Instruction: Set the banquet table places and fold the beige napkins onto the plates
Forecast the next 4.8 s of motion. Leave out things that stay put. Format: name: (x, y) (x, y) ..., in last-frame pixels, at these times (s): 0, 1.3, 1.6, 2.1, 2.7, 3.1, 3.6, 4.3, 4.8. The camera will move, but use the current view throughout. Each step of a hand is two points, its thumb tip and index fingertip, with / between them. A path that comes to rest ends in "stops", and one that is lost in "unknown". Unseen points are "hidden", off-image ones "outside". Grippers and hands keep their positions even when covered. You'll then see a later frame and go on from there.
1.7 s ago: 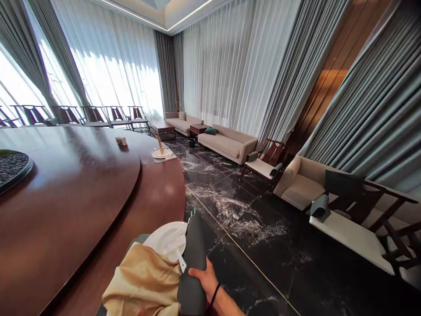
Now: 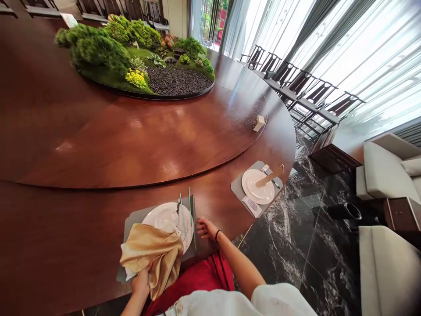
beige cloth napkin: (155, 255) (153, 255) (154, 255) (144, 207) (191, 152) stops
grey placemat: (159, 239) (168, 236) (168, 239) (150, 262) (172, 233) (172, 235) (169, 238) stops
stacked white plates: (168, 228) (168, 233) (164, 236) (149, 263) (169, 232) (168, 232) (167, 234) (167, 235) (166, 237)
pair of teal chopsticks: (191, 211) (181, 224) (170, 235) (167, 231) (164, 228) (169, 221) (176, 224) (179, 223) (172, 222)
dark metal utensil: (178, 208) (178, 211) (176, 213) (156, 261) (177, 225) (176, 223) (175, 224) (174, 225) (170, 228)
printed wet wipe packet: hidden hidden hidden (107, 289) (133, 255) (129, 259) (130, 264) (131, 266) (124, 268)
left hand: (150, 262)/(147, 267) (136, 262)/(113, 256) (129, 261)/(130, 261) (81, 269)/(81, 247) (135, 257)/(127, 243) (130, 262)/(126, 244) (128, 253)/(122, 256) (128, 266)/(123, 270) (160, 230)/(157, 220)
right hand: (199, 221)/(195, 225) (206, 226)/(208, 216) (193, 232)/(193, 222) (141, 207)/(142, 202) (180, 202)/(179, 199) (207, 227)/(210, 218) (211, 235)/(212, 233) (212, 237)/(213, 234) (173, 236)/(180, 226)

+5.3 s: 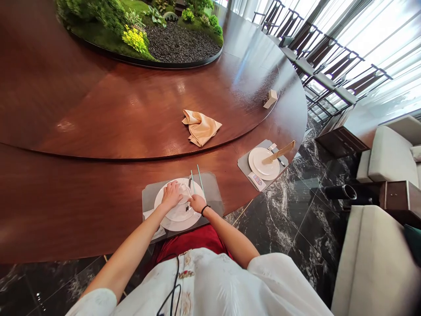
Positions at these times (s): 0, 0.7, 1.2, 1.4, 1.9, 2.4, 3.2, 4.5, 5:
small white saucer: (181, 192) (179, 194) (147, 196) (142, 197) stops
white ceramic spoon: hidden (194, 174) (209, 175) (212, 175) (227, 176) (200, 185) (208, 202) (210, 198) (207, 201)
pair of teal chopsticks: (197, 182) (197, 182) (197, 182) (197, 182) (197, 182) (197, 182) (193, 191) (198, 189) (199, 189)
slim white paper packet: hidden hidden (133, 198) (125, 200) (125, 198) hidden hidden hidden (150, 222)
left hand: (180, 194)/(180, 187) (175, 196)/(172, 196) (145, 204)/(139, 205) (137, 204)/(133, 205) (134, 200)/(137, 204) unknown
right hand: (190, 200)/(190, 204) (190, 186)/(193, 185) unknown

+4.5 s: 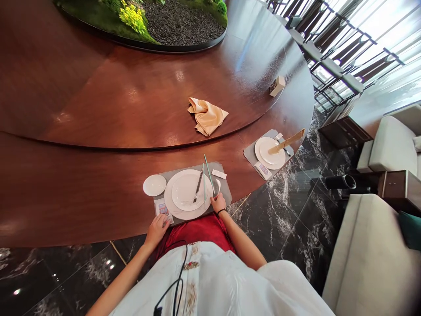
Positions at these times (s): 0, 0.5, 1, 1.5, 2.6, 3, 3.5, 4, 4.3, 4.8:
small white saucer: (155, 185) (155, 185) (155, 185) (155, 185) (148, 194) (155, 183) stops
white ceramic spoon: (218, 187) (215, 190) (214, 190) (190, 176) (178, 161) (243, 193) (218, 191) (208, 180) (215, 178) (210, 176)
dark metal utensil: (198, 186) (198, 186) (198, 186) (198, 186) (198, 186) (198, 186) (198, 186) (200, 184) (201, 180) (211, 183)
slim white paper packet: hidden (162, 210) (161, 204) (144, 197) (132, 206) (140, 192) (140, 193) hidden hidden hidden
left hand: (169, 220)/(168, 220) (172, 213)/(167, 214) (166, 205)/(165, 207) (157, 192)/(151, 196) (146, 202)/(139, 205) (153, 190)/(147, 192) (150, 191)/(147, 193) (197, 193)/(196, 190) (197, 190)/(196, 188) (211, 189)/(206, 190)
right hand: (212, 199)/(215, 198) (210, 201)/(213, 200) (210, 199)/(213, 200) (189, 190)/(191, 185) (177, 174)/(178, 172) (230, 197)/(236, 200) (219, 195)/(216, 200) (207, 191)/(209, 191) (210, 189)/(215, 190) unknown

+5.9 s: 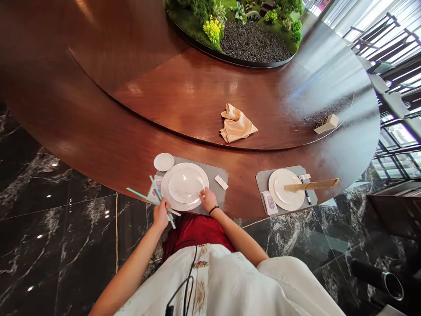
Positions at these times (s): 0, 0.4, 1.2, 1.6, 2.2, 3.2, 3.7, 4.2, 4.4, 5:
white ceramic spoon: (202, 184) (210, 178) (201, 172) (202, 169) (225, 177) (216, 185) (224, 177) (224, 175) (225, 175) (220, 186)
pair of teal chopsticks: (157, 201) (141, 203) (158, 202) (155, 202) (136, 194) (159, 202) (143, 200) (143, 196) stops
dark metal utensil: (160, 199) (146, 202) (162, 201) (159, 201) (138, 192) (162, 200) (145, 200) (144, 196) (147, 195) (144, 192)
right hand: (200, 196)/(201, 195) (209, 190)/(209, 188) (202, 183)/(204, 180) (203, 180)/(205, 176) (222, 189)/(225, 185) (205, 195)/(209, 195) (221, 189)/(224, 182) (224, 185)/(225, 182) (224, 185)/(225, 182) (223, 193)/(221, 195)

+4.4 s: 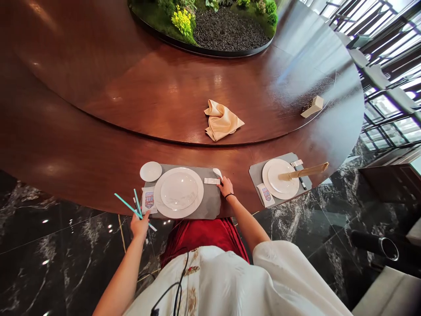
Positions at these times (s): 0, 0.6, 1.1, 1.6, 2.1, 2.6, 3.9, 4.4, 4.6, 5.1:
white ceramic spoon: (218, 174) (213, 187) (213, 187) (213, 191) stops
pair of teal chopsticks: (136, 210) (130, 212) (195, 202) (205, 197) (212, 189) (259, 183) hidden (220, 196) (219, 193) (218, 191)
dark metal utensil: (138, 209) (133, 207) (196, 206) (204, 204) (209, 203) (206, 213) (204, 196) stops
slim white paper packet: hidden (132, 214) hidden hidden hidden hidden (206, 211) (216, 214) (218, 215) (219, 216)
left hand: (149, 210)/(142, 208) (141, 208)/(145, 213) (198, 200)/(201, 203) (208, 199)/(209, 205) (214, 204)/(212, 208) (207, 205)/(210, 209) (204, 217)/(207, 208) (216, 217)/(218, 205) (216, 218)/(222, 208) (216, 219)/(219, 214)
right hand: (218, 184)/(219, 181) (217, 194)/(217, 196) (212, 199)/(214, 199) (211, 169)/(207, 174) (205, 171)/(207, 178) (245, 156)/(242, 156) (208, 181)/(207, 180) (218, 174)/(217, 178) (216, 176)/(216, 175) (220, 176)/(217, 169)

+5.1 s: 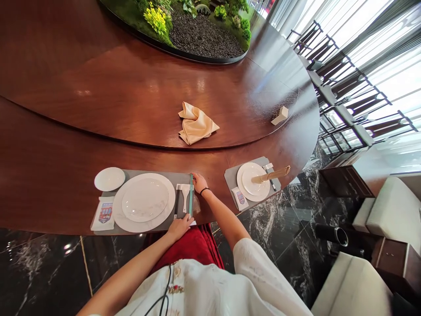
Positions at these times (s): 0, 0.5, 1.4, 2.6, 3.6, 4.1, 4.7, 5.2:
beige cloth napkin: (197, 124) (197, 124) (197, 124) (197, 124) (151, 140) (133, 153) (113, 144) (124, 145)
slim white paper packet: (192, 223) (192, 222) (174, 213) (179, 216) stops
left hand: (188, 227)/(193, 221) (189, 225)/(192, 220) (173, 210)/(177, 215) (150, 218)/(151, 219) (73, 84)/(46, 13) outside unknown
right hand: (194, 181)/(192, 173) (194, 179)/(191, 174) (174, 205)/(175, 204) (188, 178)/(191, 177) (64, 28)/(67, 24) (172, 109)/(171, 88) unknown

